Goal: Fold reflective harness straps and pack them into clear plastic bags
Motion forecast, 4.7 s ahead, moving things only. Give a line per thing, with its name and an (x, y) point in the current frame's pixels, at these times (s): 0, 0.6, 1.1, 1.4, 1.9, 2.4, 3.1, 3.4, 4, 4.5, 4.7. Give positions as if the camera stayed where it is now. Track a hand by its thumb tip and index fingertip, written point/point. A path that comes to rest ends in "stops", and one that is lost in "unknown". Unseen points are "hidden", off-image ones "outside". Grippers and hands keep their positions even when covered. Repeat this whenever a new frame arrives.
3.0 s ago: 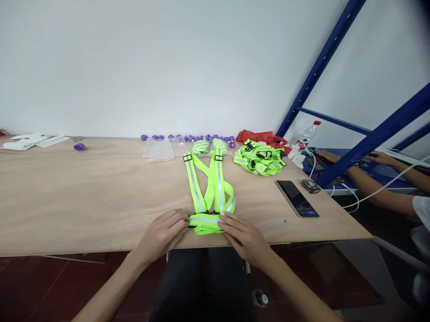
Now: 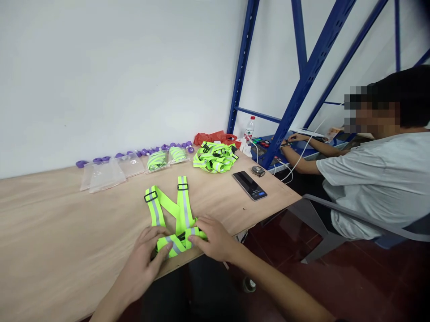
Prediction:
left hand: (170, 243)/(173, 241) (178, 254)/(175, 240) (170, 229)/(168, 230) (166, 230)/(167, 220) (173, 249)/(173, 223) (173, 242)/(169, 234) (173, 225)/(166, 220) (172, 246)/(167, 229) (165, 217)/(158, 219) (165, 222)/(161, 225) (164, 223)/(162, 227)
right hand: (189, 239)/(195, 237) (193, 248)/(190, 231) (188, 221)/(197, 226) (193, 220)/(195, 222) (191, 239)/(179, 229) unknown

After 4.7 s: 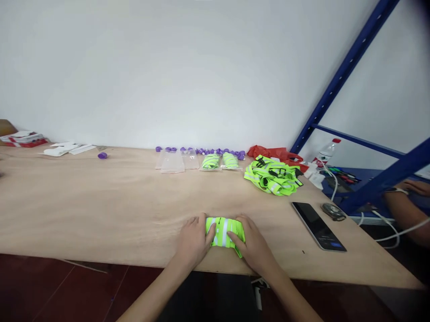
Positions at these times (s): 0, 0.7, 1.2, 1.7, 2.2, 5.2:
neon yellow reflective harness: (223, 232) (226, 233) (226, 238) (227, 228) (230, 234) (250, 278)
clear plastic bag: (173, 162) (173, 162) (173, 162) (173, 162) (173, 162) (211, 190)
left hand: (212, 223)/(208, 225) (216, 223)/(213, 222) (220, 225)/(206, 214) (227, 233)/(232, 220) (221, 239)/(230, 220) (209, 200)/(209, 199)
right hand: (231, 230)/(233, 223) (232, 233)/(235, 225) (234, 231)/(244, 225) (244, 224)/(243, 216) (247, 231)/(230, 225) (281, 290)/(266, 261)

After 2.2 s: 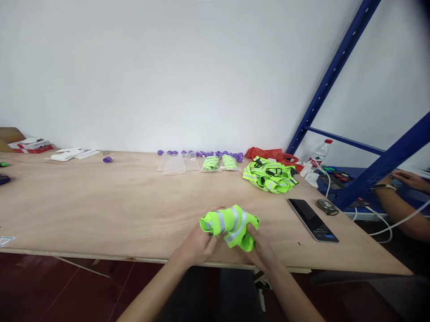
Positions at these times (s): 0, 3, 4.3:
neon yellow reflective harness: (230, 224) (249, 263) (255, 204)
clear plastic bag: (175, 165) (212, 187) hidden
left hand: (222, 229)/(229, 213) (210, 195)/(210, 195) (242, 202)/(241, 200)
right hand: (245, 220)/(230, 217) (276, 271)/(263, 249) (261, 201)/(258, 194)

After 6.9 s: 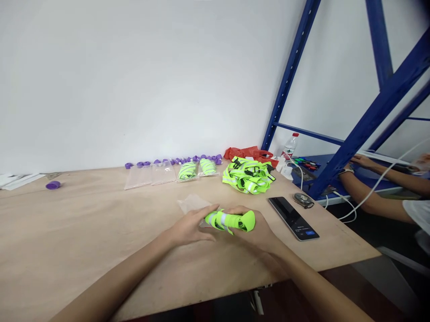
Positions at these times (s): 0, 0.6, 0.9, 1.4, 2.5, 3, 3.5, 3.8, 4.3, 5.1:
neon yellow reflective harness: (229, 221) (231, 219) (235, 218) (237, 233) (233, 233) (234, 209) (225, 207) (222, 222) (217, 206) (226, 216)
clear plastic bag: (195, 210) (201, 220) (205, 214) (203, 215) (207, 208) (209, 211) (196, 236) (194, 246) (211, 233) (213, 202)
left hand: (214, 238)/(218, 206) (218, 233)/(223, 219) (217, 226)/(219, 211) (218, 228)/(228, 205) (217, 208)/(220, 181) (228, 237)/(229, 190) (225, 215)/(230, 210) (229, 221)/(231, 215) (225, 220)/(223, 210) (223, 237)/(230, 211)
right hand: (228, 226)/(226, 215) (233, 225)/(229, 212) (236, 223)/(233, 210) (242, 248)/(229, 233) (248, 229)/(237, 205) (239, 209)/(234, 210) (230, 205)/(225, 184) (233, 211)/(219, 197) (229, 203)/(218, 188) (246, 220)/(245, 206)

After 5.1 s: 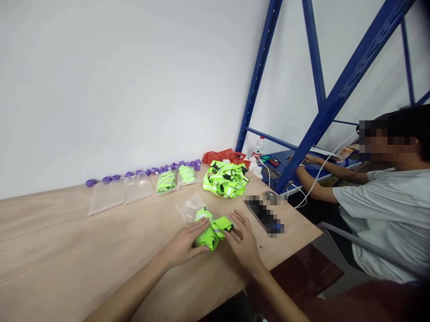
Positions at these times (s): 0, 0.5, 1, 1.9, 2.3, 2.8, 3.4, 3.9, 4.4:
neon yellow reflective harness: (210, 230) (208, 233) (213, 230) (230, 218) (230, 215) (230, 209) (219, 232) (219, 239) (228, 194)
clear plastic bag: (196, 216) (201, 212) (206, 212) (228, 216) (229, 212) (228, 212) (220, 239) (219, 240) (228, 194)
left hand: (209, 251)/(213, 223) (208, 229)/(212, 230) (217, 224)/(216, 228) (226, 204)/(227, 207) (227, 209)/(228, 214) (233, 243)/(228, 194) (227, 209)/(230, 199) (220, 203)/(227, 206) (206, 205)/(206, 217)
right hand: (228, 231)/(226, 216) (204, 252)/(211, 236) (219, 233)/(213, 225) (225, 225)/(230, 205) (224, 213)/(234, 208) (237, 203)/(241, 214) (220, 228)/(220, 222) (223, 217)/(229, 215) (249, 174)/(248, 171)

